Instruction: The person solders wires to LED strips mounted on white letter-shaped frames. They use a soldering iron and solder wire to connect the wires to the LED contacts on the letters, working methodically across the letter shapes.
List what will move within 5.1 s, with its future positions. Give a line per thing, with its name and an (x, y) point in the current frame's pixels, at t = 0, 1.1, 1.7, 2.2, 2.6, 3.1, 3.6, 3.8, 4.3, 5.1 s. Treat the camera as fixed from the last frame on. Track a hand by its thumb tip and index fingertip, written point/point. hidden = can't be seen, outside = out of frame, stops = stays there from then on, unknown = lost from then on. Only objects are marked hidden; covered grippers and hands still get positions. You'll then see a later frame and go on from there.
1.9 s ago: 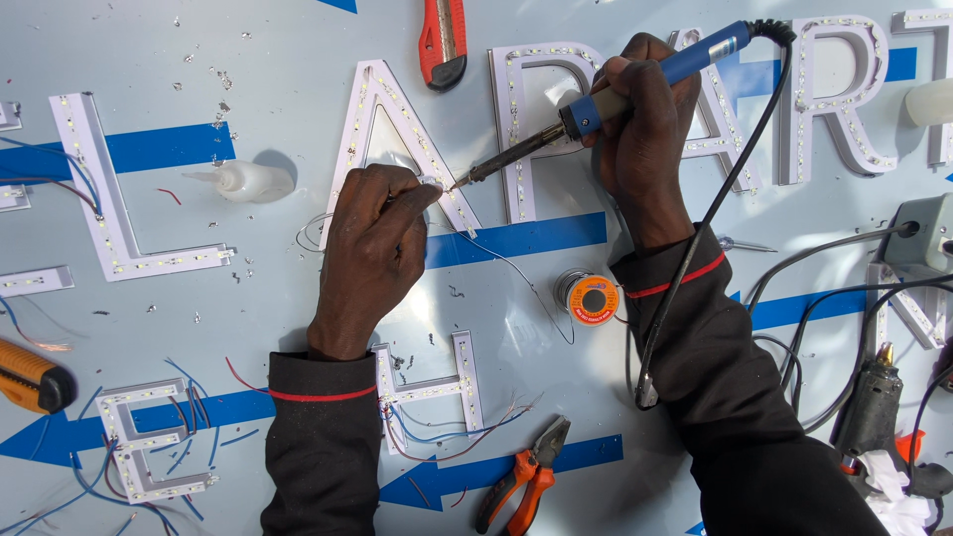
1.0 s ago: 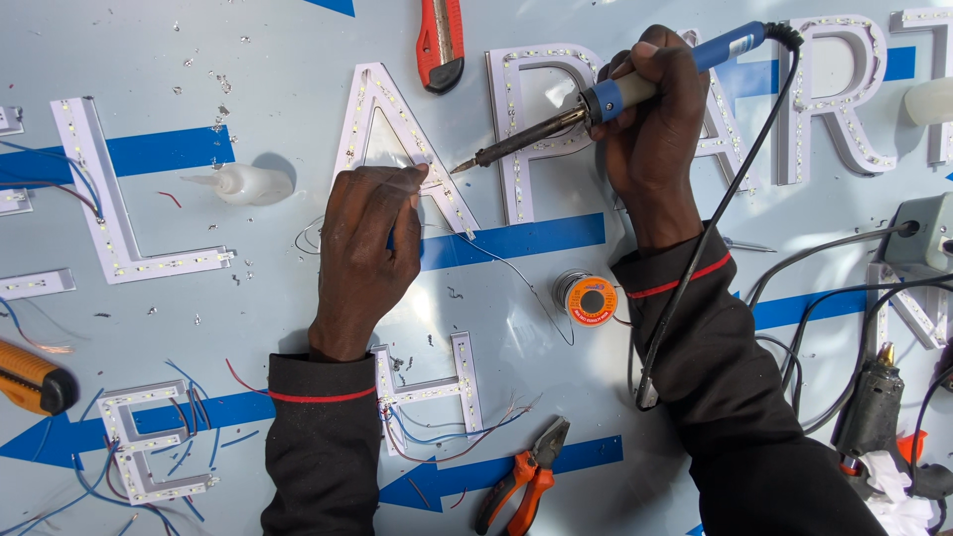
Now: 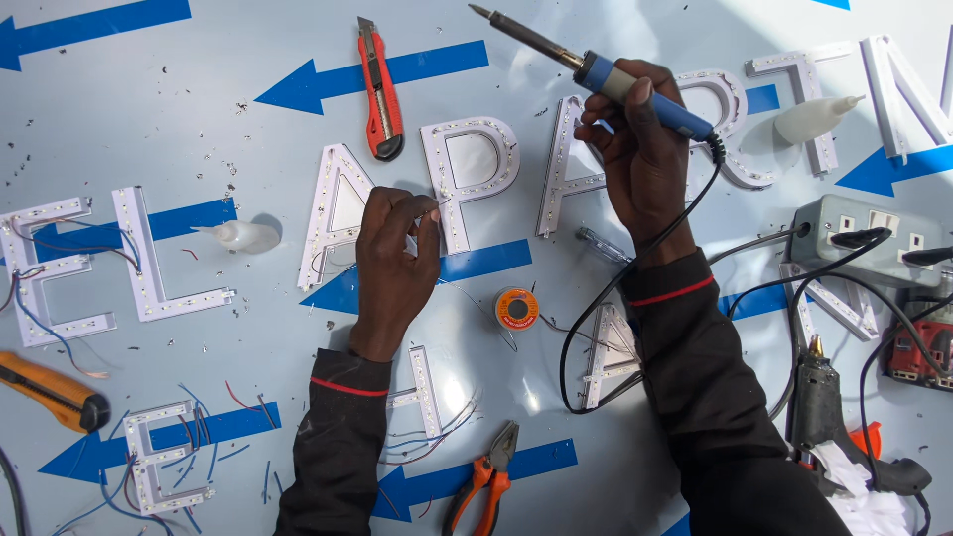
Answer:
blue soldering iron: (608, 80) (582, 97) (657, 59) (562, 88) (561, 104) (572, 123) (561, 130) (558, 128) (558, 128) (549, 131)
strand of solder wire: (462, 295) (450, 277) (460, 295) (452, 288) (443, 277) (437, 273) (469, 284) (470, 289) (455, 283) (450, 284)
left hand: (430, 214)/(434, 206) (431, 208)/(431, 200) (440, 232)/(442, 194) (439, 236)/(448, 208) (420, 217)/(427, 205) (404, 202)/(406, 194) (444, 220)/(451, 222) (451, 223)/(453, 233) (432, 208)/(433, 194) (427, 198)/(431, 183)
right hand: (640, 85)/(620, 74) (624, 64)/(589, 90) (724, 13)/(668, 52) (601, 93)/(579, 70) (582, 108)/(575, 91) (594, 91)/(584, 114) (577, 102)/(586, 123) (574, 101)/(580, 124) (577, 101)/(575, 117) (564, 105)/(570, 124)

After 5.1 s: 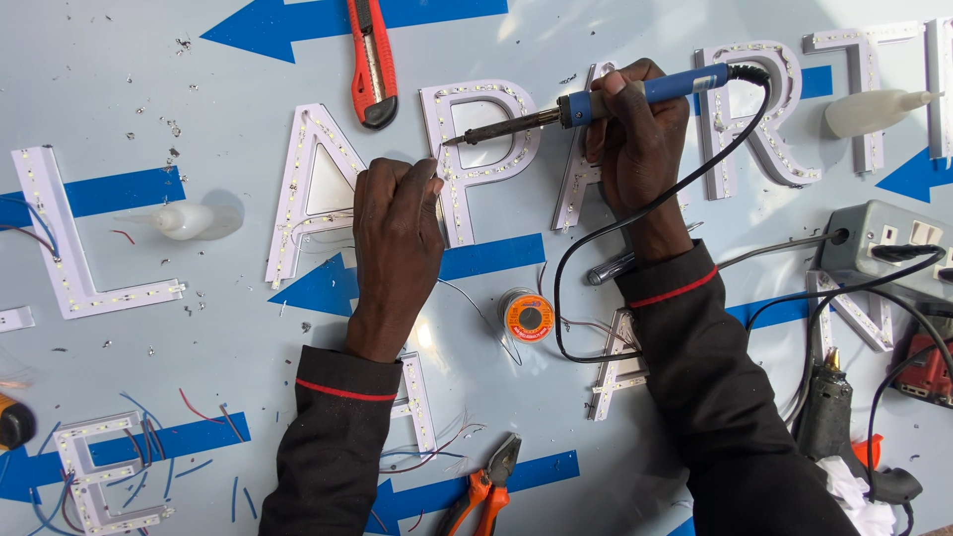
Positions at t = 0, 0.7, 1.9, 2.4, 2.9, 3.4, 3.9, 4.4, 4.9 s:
right hand: (612, 77)/(613, 101) (613, 74)/(611, 97) (603, 99)/(607, 104) (606, 94)/(610, 104) (610, 90)/(610, 103) (615, 87)/(611, 102) (611, 89)/(609, 101) (609, 88)/(609, 101) (620, 86)/(618, 97)

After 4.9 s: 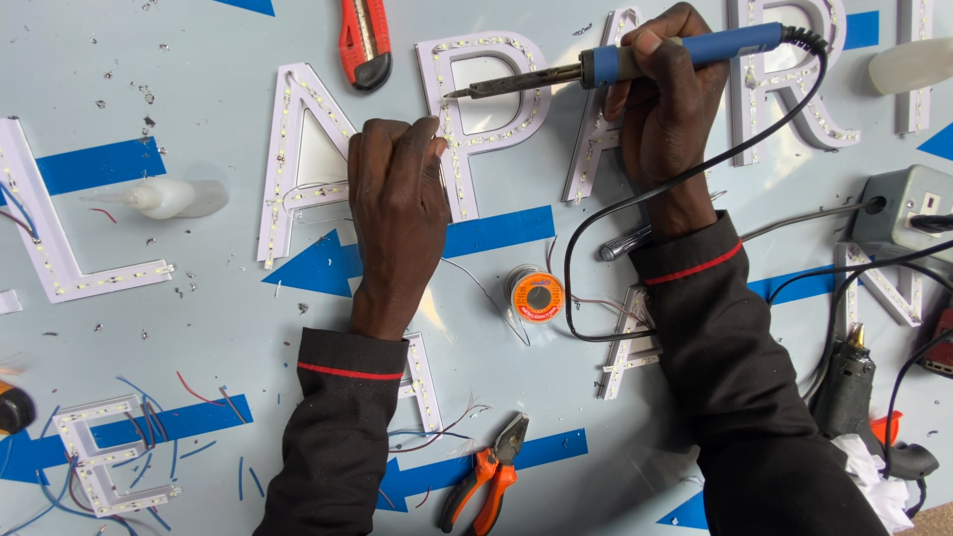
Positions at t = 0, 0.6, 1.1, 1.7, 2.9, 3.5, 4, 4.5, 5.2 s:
blue soldering iron: (609, 65) (608, 69) (607, 67) (607, 69) (608, 68) (689, 5) (646, 91) outside outside
strand of solder wire: (457, 266) (463, 269) (465, 268) (466, 268) (467, 269) (469, 269) (482, 303) (472, 268) (459, 222)
left hand: (433, 141)/(437, 123) (440, 143)/(452, 134) (432, 145)/(446, 128) (433, 144)/(447, 127) (433, 141)/(447, 124) (419, 137)/(423, 100) (450, 197)/(464, 185) (627, 512)/(630, 521) (586, 158)/(569, 175)
right hand: (644, 37)/(640, 50) (641, 37)/(636, 54) (644, 38)/(636, 53) (643, 42)/(634, 50) (646, 38)/(636, 60) outside/(704, 0) (617, 167)/(610, 130) outside outside

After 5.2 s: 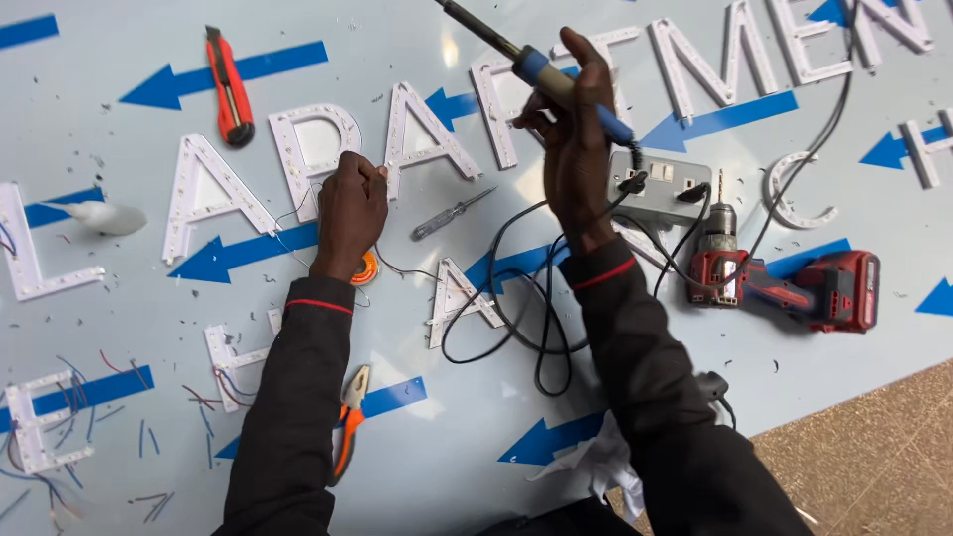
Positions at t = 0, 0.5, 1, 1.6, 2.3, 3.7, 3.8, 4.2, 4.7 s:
blue soldering iron: (542, 74) (516, 81) (536, 174) (526, 170) stops
strand of solder wire: (298, 208) (357, 242) (336, 186) (342, 189) stops
left hand: (380, 169)/(371, 180) (420, 161)/(417, 172) (411, 148)/(411, 153) (418, 158)/(416, 162) stops
right hand: (588, 81)/(567, 39) (521, 108)/(527, 82) (554, 163)/(549, 170) stops

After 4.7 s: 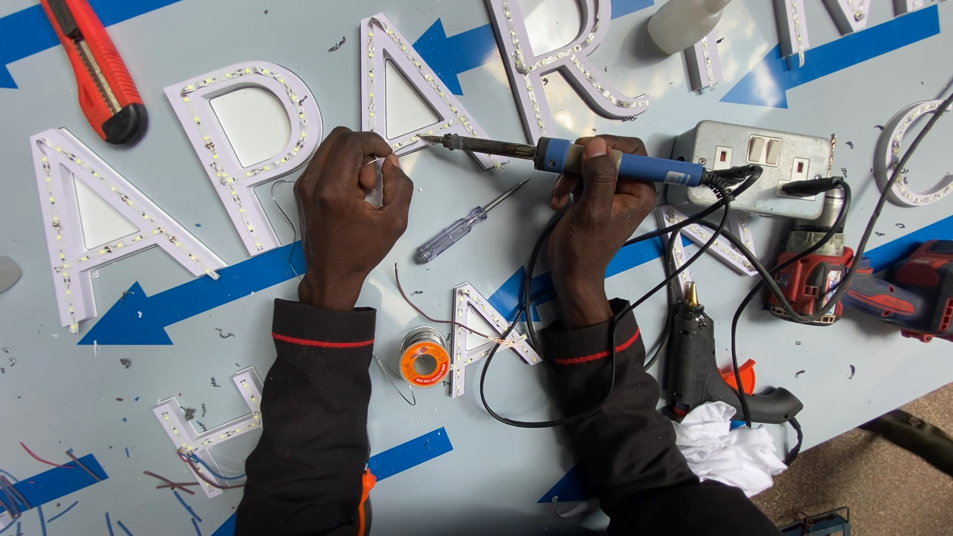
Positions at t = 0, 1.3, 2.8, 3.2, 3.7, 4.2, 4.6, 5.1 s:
blue soldering iron: (561, 156) (562, 158) (585, 152) (612, 156) stops
strand of solder wire: (278, 208) (282, 209) (284, 208) (333, 204) (339, 196) stops
left hand: (386, 153)/(388, 156) (386, 155)/(390, 158) (392, 149)/(398, 145) (454, 151)/(455, 147) stops
right hand: (594, 143)/(581, 149) (595, 141)/(583, 147) (624, 140)/(605, 147) (648, 145)/(631, 155) stops

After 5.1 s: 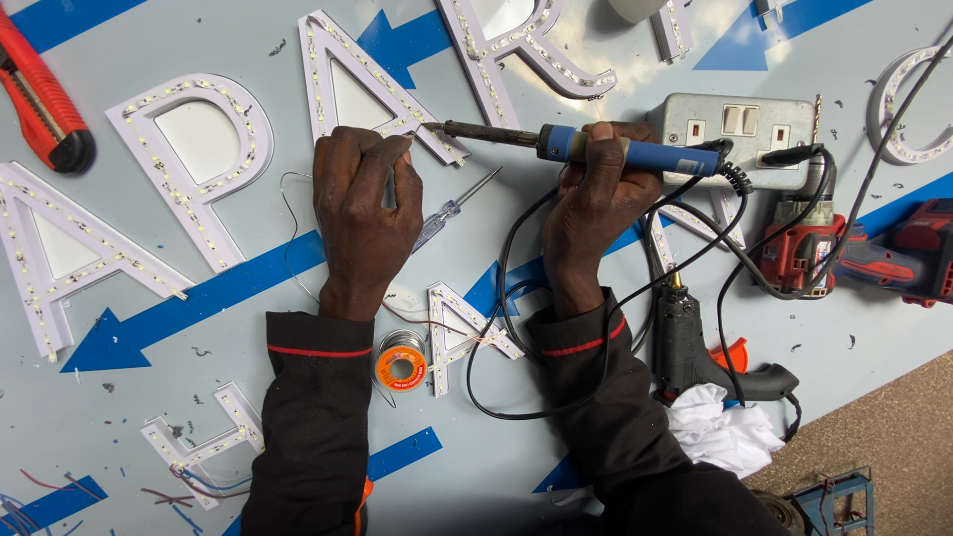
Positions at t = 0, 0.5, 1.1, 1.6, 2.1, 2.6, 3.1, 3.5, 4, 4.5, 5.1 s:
left hand: (401, 147)/(411, 140) (403, 148)/(410, 139) (401, 143)/(411, 136) (401, 141)/(412, 133) (405, 138)/(414, 128) (405, 139)/(415, 132) (403, 139)/(413, 132) (404, 136)/(415, 132) (406, 139)/(416, 132) (407, 137)/(416, 130) (362, 135)/(367, 121)

